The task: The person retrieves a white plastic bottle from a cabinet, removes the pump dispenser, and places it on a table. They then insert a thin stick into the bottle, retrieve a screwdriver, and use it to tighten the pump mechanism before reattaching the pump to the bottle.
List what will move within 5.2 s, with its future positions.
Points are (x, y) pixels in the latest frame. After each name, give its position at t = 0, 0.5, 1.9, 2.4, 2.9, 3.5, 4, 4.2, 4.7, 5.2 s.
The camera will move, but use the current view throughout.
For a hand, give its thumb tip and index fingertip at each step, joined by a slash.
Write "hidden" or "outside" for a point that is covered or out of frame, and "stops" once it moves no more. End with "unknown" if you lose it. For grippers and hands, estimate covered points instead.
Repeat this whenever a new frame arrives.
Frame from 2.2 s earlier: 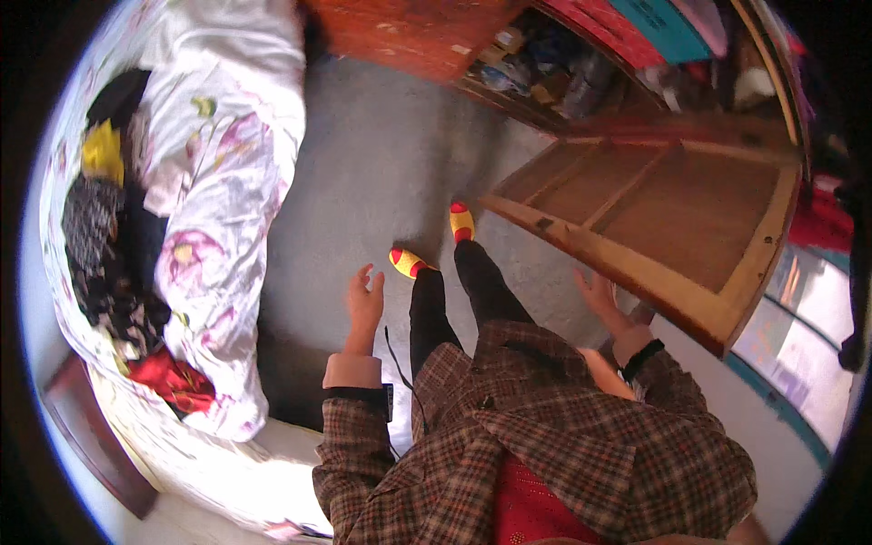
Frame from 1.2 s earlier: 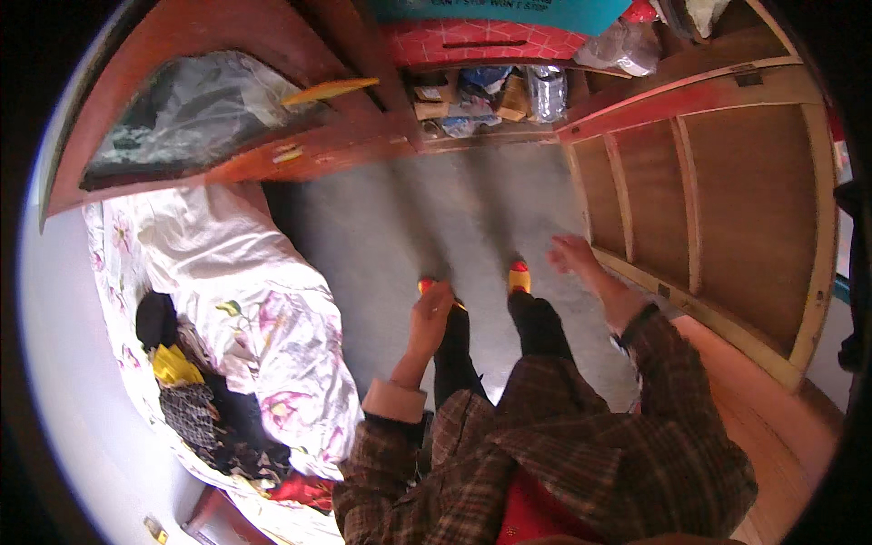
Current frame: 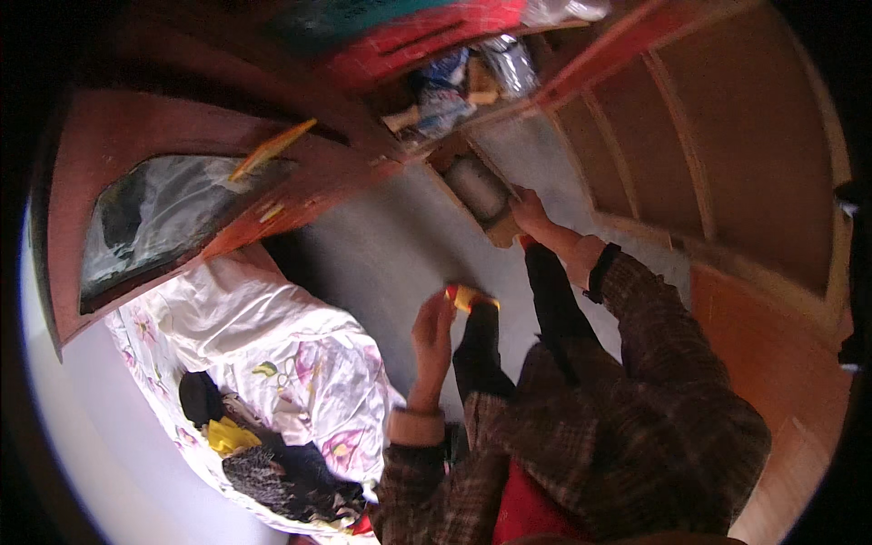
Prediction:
white plastic bottle: (476, 187) (528, 254) (565, 337) (607, 348) (632, 368) (647, 380) (666, 381) (685, 399) (688, 427) (696, 432)
open brown cardboard box: (473, 188) (523, 255) (565, 341) (580, 329) (600, 317) (610, 318) (629, 318) (623, 327) (642, 349) (646, 337)
left hand: (447, 307)/(444, 291) (537, 295)/(519, 257) (567, 305)/(555, 285) (631, 333)/(614, 297) (611, 379)/(660, 346) (622, 395)/(676, 360) (645, 396)/(694, 355) (676, 415)/(711, 362) (722, 426)/(730, 368) (750, 409)/(744, 371)
right hand: (507, 196)/(504, 190) (562, 276)/(559, 258) (594, 349)/(604, 316) (612, 330)/(610, 309) (630, 328)/(633, 303) (633, 341)/(621, 326) (644, 343)/(637, 324) (646, 342)/(639, 321) (654, 359)/(649, 337) (655, 350)/(650, 329)

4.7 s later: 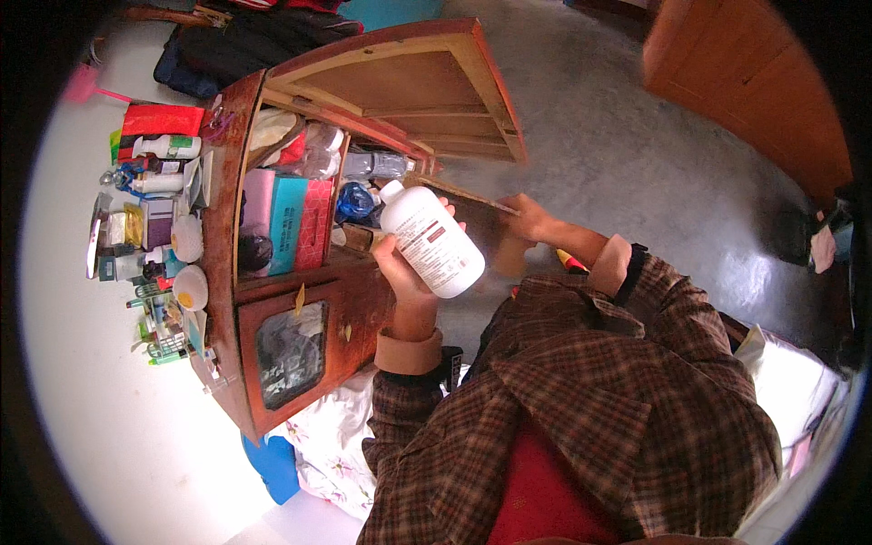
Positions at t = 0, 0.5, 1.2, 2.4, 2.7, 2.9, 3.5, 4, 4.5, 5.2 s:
white plastic bottle: (433, 241) (436, 238) (433, 258) (464, 281) (466, 281) (472, 280) (503, 285) (494, 284) (474, 288) (495, 296)
white pump dispenser: hidden hidden hidden hidden hidden (447, 213) (473, 221) (492, 227) (512, 222) (545, 207)
open brown cardboard box: (474, 225) (479, 215) (466, 190) (474, 228) stops
left hand: (384, 235)/(422, 195) (370, 220)/(427, 183) (398, 228)/(430, 214) (443, 250)/(466, 250) (445, 252)/(465, 252) (452, 249)/(471, 250) (497, 255)/(503, 255) (483, 252)/(493, 252) (467, 259)/(469, 254) (494, 273)/(501, 255)
right hand: (499, 216)/(493, 210) (504, 210)/(498, 204) (515, 188)/(507, 174) (515, 218)/(518, 191) (527, 212)/(524, 185) (514, 250)/(503, 234) (512, 243)/(514, 235) (501, 237)/(504, 231) (508, 244)/(504, 225) (552, 226)/(556, 202)

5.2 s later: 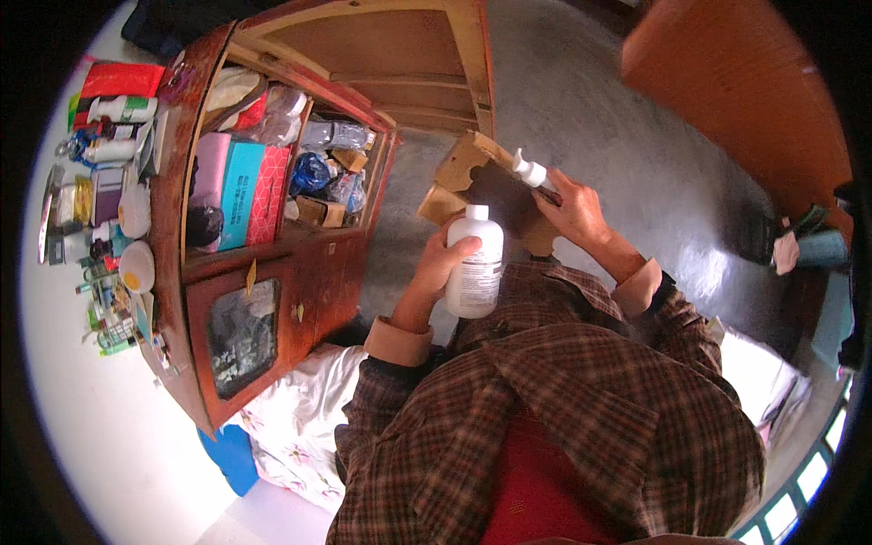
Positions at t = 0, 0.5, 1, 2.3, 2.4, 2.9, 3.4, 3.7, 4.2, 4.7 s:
white plastic bottle: (474, 266) (479, 261) (430, 303) (360, 283) (373, 250) (456, 79) outside outside outside hidden
white pump dispenser: (533, 174) (538, 34) (478, 76) (378, 164) (415, 157) (552, 26) outside outside outside outside
open brown cardboard box: (486, 188) (486, 188) (486, 188) (367, 216) (390, 185) (497, 53) outside outside outside outside
wooden cabinet door: (388, 61) (388, 61) (343, 115) (261, 175) (261, 175) (261, 175) (261, 175) hidden hidden hidden
left hand: (475, 240)/(480, 222) (474, 232)/(476, 224) (415, 280)/(422, 275) (349, 261)/(356, 249) (365, 226)/(374, 215) (447, 47)/(468, 55) outside outside outside unknown
right hand: (536, 195)/(542, 171) (526, 49)/(525, 44) (462, 103)/(454, 110) (367, 190)/(383, 184) (403, 179)/(416, 161) (540, 40)/(549, 48) outside outside outside outside

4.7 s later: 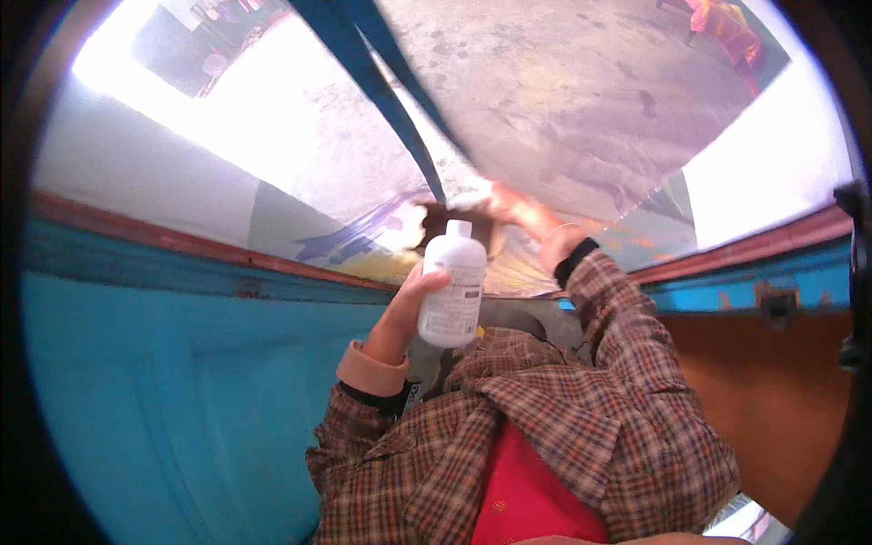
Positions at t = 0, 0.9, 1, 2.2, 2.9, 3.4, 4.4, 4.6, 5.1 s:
white plastic bottle: (452, 287) (383, 172) (365, 179) (384, 2) outside outside outside stops
white pump dispenser: (477, 189) (544, 99) (534, 102) outside outside outside outside stops
open brown cardboard box: (456, 225) (525, 126) (534, 133) hidden hidden hidden hidden hidden hidden
blue-edged mesh door curtain: (402, 123) (238, 377) (238, 377) hidden hidden hidden hidden hidden hidden
left hand: (444, 276)/(471, 261) (354, 167)/(371, 163) (332, 177)/(349, 169) (354, 3)/outside outside outside outside stops
right hand: (478, 198)/(484, 190) (560, 113)/(567, 116) (545, 108)/(550, 107) outside outside outside outside stops

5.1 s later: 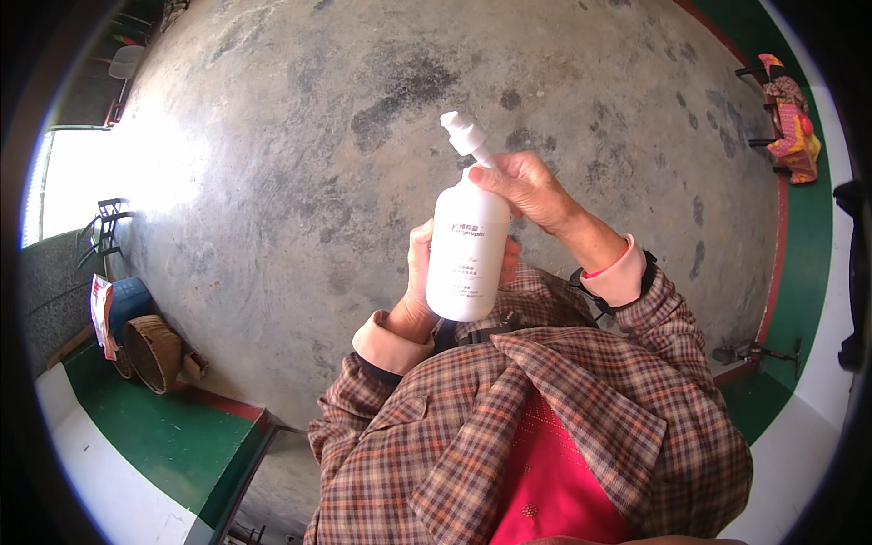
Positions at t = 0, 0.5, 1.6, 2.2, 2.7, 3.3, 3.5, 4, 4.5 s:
white plastic bottle: (467, 249) (482, 245) (475, 248) (476, 249) (478, 252) (484, 255) (484, 256) (481, 262) (481, 265)
white pump dispenser: (466, 138) (478, 138) (465, 142) (463, 144) (465, 147) (470, 152) (468, 151) (465, 160) (466, 163)
left hand: (438, 212)/(502, 221) (447, 218)/(499, 221) (434, 221)/(486, 221) (434, 224)/(486, 221) (437, 225)/(489, 227) (439, 233)/(492, 230) (443, 234)/(491, 228) (440, 239)/(488, 232) (441, 244)/(491, 237)
right hand: (473, 170)/(478, 193) (484, 169)/(487, 191) (467, 174)/(475, 193) (468, 177)/(473, 194) (471, 180)/(476, 200) (475, 184)/(479, 201) (474, 184)/(478, 201) (471, 196)/(473, 209) (472, 198)/(473, 210)

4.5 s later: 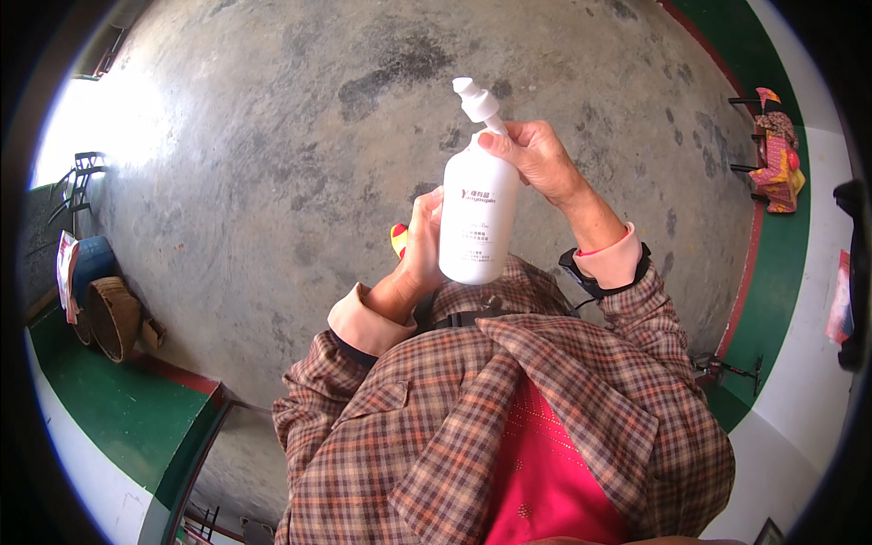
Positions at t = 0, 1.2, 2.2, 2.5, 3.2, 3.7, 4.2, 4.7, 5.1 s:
white plastic bottle: (478, 213) (479, 218) (481, 217) (480, 217) (481, 210) (475, 208) (457, 194) (451, 193) (444, 194)
white pump dispenser: (480, 105) (479, 110) (480, 110) (476, 108) (475, 104) (469, 104) (445, 116) (443, 114) (432, 117)
left hand: (437, 188)/(487, 191) (436, 197)/(484, 197) (441, 203)/(490, 202) (441, 206)/(487, 199) (469, 244)/(474, 182) (465, 240)/(469, 183) (483, 228)/(452, 179) (478, 221)/(447, 183) (471, 228)/(441, 180)
right hand: (483, 137)/(478, 154) (482, 144)/(477, 160) (482, 141)/(477, 160) (481, 139)/(472, 157) (480, 137)/(473, 152) (471, 138)/(469, 152) (448, 155)/(451, 156) (444, 149)/(440, 151) (435, 151)/(432, 154)

